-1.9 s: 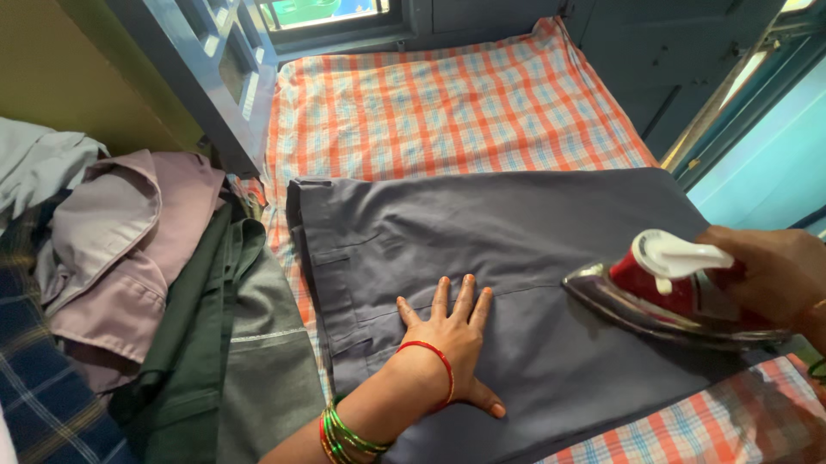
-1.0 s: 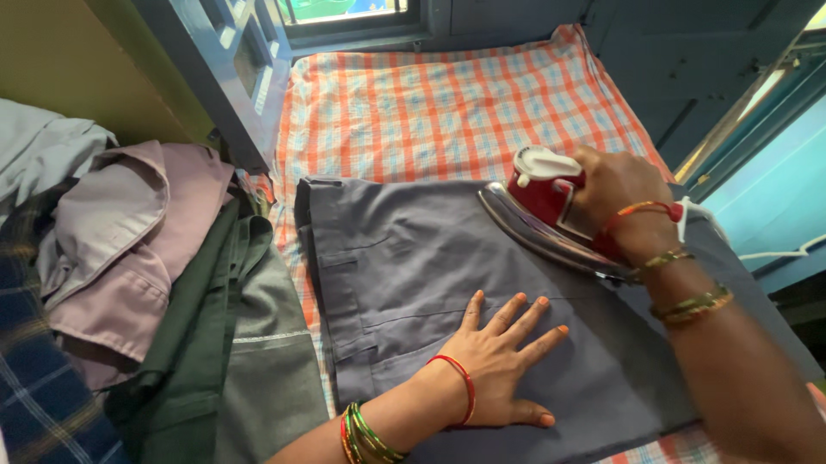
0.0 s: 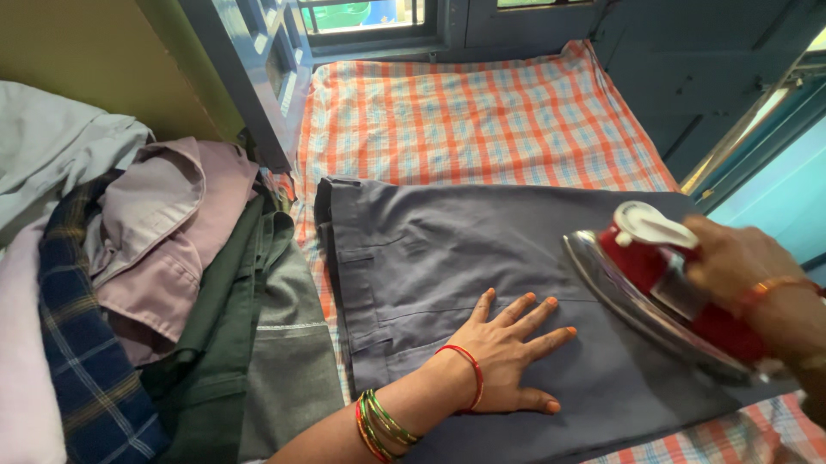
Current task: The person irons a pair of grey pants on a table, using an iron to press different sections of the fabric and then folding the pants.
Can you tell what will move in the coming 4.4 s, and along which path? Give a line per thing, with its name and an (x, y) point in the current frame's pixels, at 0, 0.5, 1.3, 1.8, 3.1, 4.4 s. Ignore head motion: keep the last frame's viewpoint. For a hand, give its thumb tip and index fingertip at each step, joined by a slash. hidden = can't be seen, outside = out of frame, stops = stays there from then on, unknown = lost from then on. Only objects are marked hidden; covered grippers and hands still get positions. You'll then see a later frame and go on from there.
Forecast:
red and white electric iron: (663, 290) (670, 292) (612, 225) (689, 313) (605, 230) (669, 294)
right hand: (693, 268)/(693, 257) (693, 258)/(710, 239) (632, 189)/(638, 177) (718, 282)/(719, 256) (600, 180)/(601, 146) (667, 254)/(655, 209)

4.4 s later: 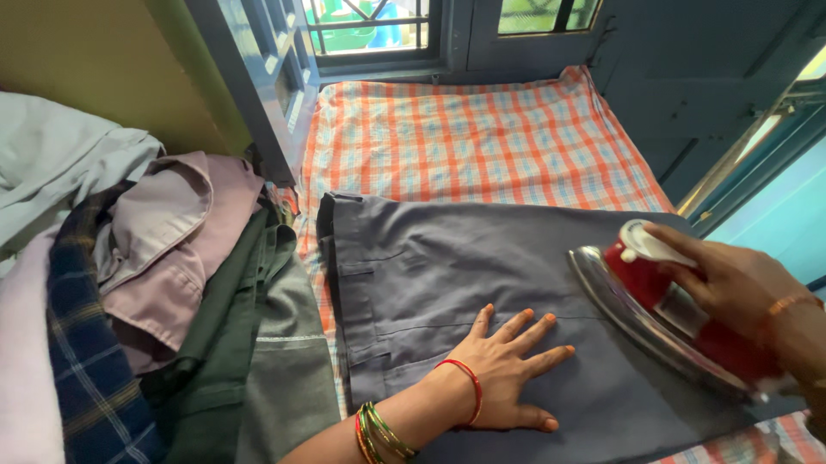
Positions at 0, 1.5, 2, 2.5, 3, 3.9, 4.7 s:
red and white electric iron: (669, 312) (719, 387) (699, 338) (653, 248) (676, 277) (734, 323) (707, 264)
right hand: (666, 272)/(653, 228) (722, 343)/(713, 286) (698, 284)/(703, 239) (656, 196)/(658, 165) (677, 232)/(681, 193) (736, 264)/(745, 228) (709, 211)/(722, 174)

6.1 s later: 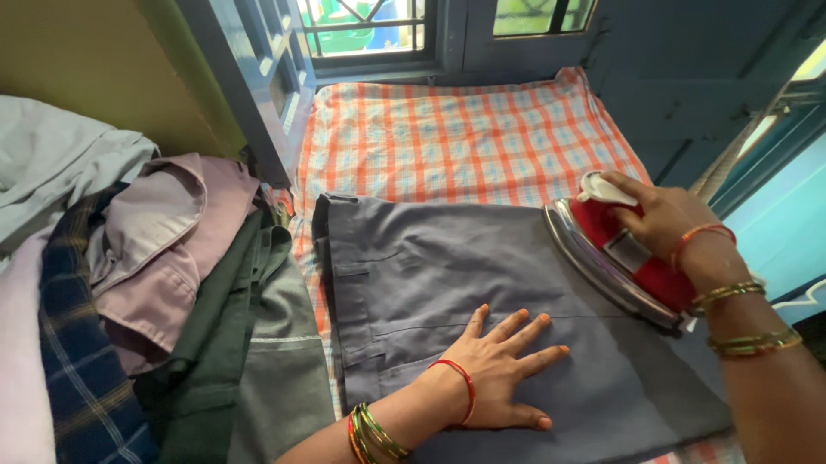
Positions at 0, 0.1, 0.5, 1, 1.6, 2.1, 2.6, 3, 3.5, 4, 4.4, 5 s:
red and white electric iron: (617, 258) (607, 247) (613, 262) (697, 354) (658, 315) (565, 245) (516, 223) (549, 241) (609, 277) (562, 245) (527, 231) (486, 217)
left hand: (548, 428)/(563, 348) (548, 428)/(563, 348) (548, 431)/(562, 351) (549, 429)/(561, 350) (549, 427)/(562, 348) (549, 427)/(563, 347) (548, 428)/(564, 348) (549, 428)/(565, 349) (511, 324)/(517, 264) (427, 266)/(409, 224) (421, 254)/(401, 216) (407, 250)/(367, 201)
right hand: (618, 212)/(607, 172) (608, 203)/(596, 161) (615, 217)/(608, 174) (700, 308)/(685, 256) (665, 286)/(637, 237) (555, 219)/(530, 179) (501, 194)/(483, 157) (544, 203)/(523, 159) (598, 245)/(577, 202) (550, 222)/(531, 179) (519, 209)/(501, 171) (478, 192)/(466, 161)

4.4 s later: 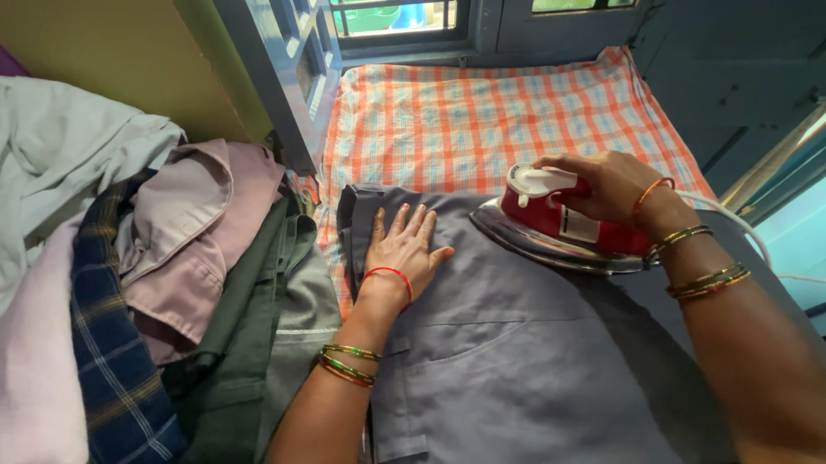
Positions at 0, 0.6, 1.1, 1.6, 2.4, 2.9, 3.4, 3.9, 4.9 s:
red and white electric iron: (565, 227) (520, 211) (477, 207) (468, 209) (548, 218) (626, 255) (659, 290) (594, 269) (512, 260)
left hand: (451, 248)/(429, 207) (435, 243)/(395, 190) (396, 251)/(380, 191) (397, 256)/(372, 191) (397, 255)/(370, 190) (399, 256)/(370, 190) (397, 254)/(371, 191) (385, 238)/(372, 191) (377, 231)/(368, 189)
right hand: (557, 203)/(540, 162) (514, 184)/(501, 150) (462, 180)/(453, 152) (455, 185)/(441, 159) (537, 186)/(535, 153) (631, 216)/(621, 174) (663, 266)/(640, 222) (592, 248)/(574, 208) (497, 227)/(489, 196)

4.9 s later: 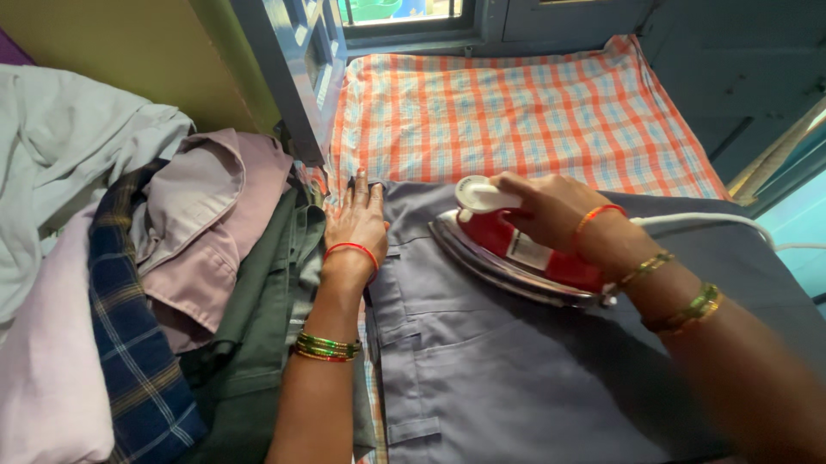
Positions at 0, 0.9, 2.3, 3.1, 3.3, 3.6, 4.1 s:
red and white electric iron: (520, 251) (678, 304) (524, 252) (531, 248) (590, 253) (678, 287) (699, 326)
left hand: (384, 223)/(375, 181) (379, 223)/(379, 182) (540, 419)/(536, 362) (536, 421)/(538, 360) (532, 422)/(538, 361) (529, 426)/(536, 360) (508, 438)/(530, 359)
right hand: (506, 219)/(497, 188) (679, 275)/(668, 230) (515, 220)/(520, 202) (521, 210)/(516, 181) (596, 221)/(591, 198) (688, 252)/(685, 225) (730, 317)/(711, 282)

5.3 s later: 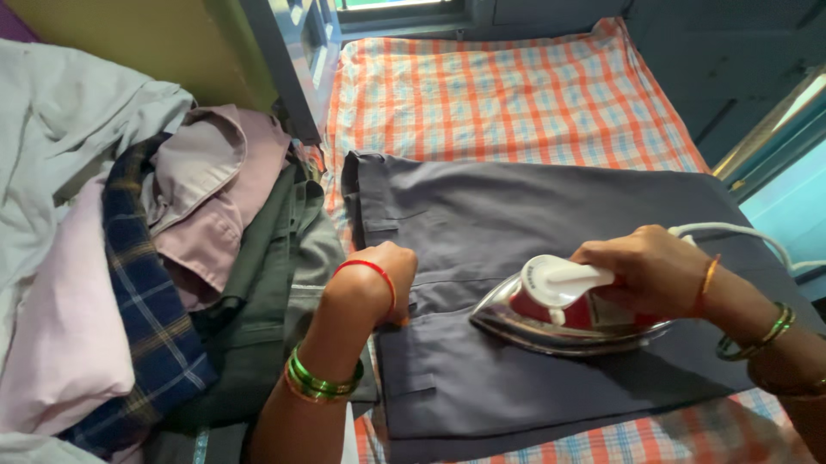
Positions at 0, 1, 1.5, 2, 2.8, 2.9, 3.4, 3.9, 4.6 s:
red and white electric iron: (576, 312) (535, 357) (629, 368) (625, 327) (509, 243) (511, 244) (586, 256) (655, 272) (530, 220)
left hand: (402, 322)/(389, 299) (393, 316)/(388, 298) (387, 313)/(384, 297) (531, 371)/(539, 338) (527, 402)/(555, 367) (528, 403)/(556, 368) (532, 404)/(558, 368) (572, 396)/(595, 330) (570, 408)/(598, 338)
right hand: (593, 292)/(566, 266) (555, 338)/(538, 314) (663, 371)/(649, 319) (640, 299)/(647, 274) (511, 212)/(510, 195) (511, 215)/(511, 198) (598, 227)/(591, 211) (680, 250)/(672, 220) (532, 191)/(526, 170)

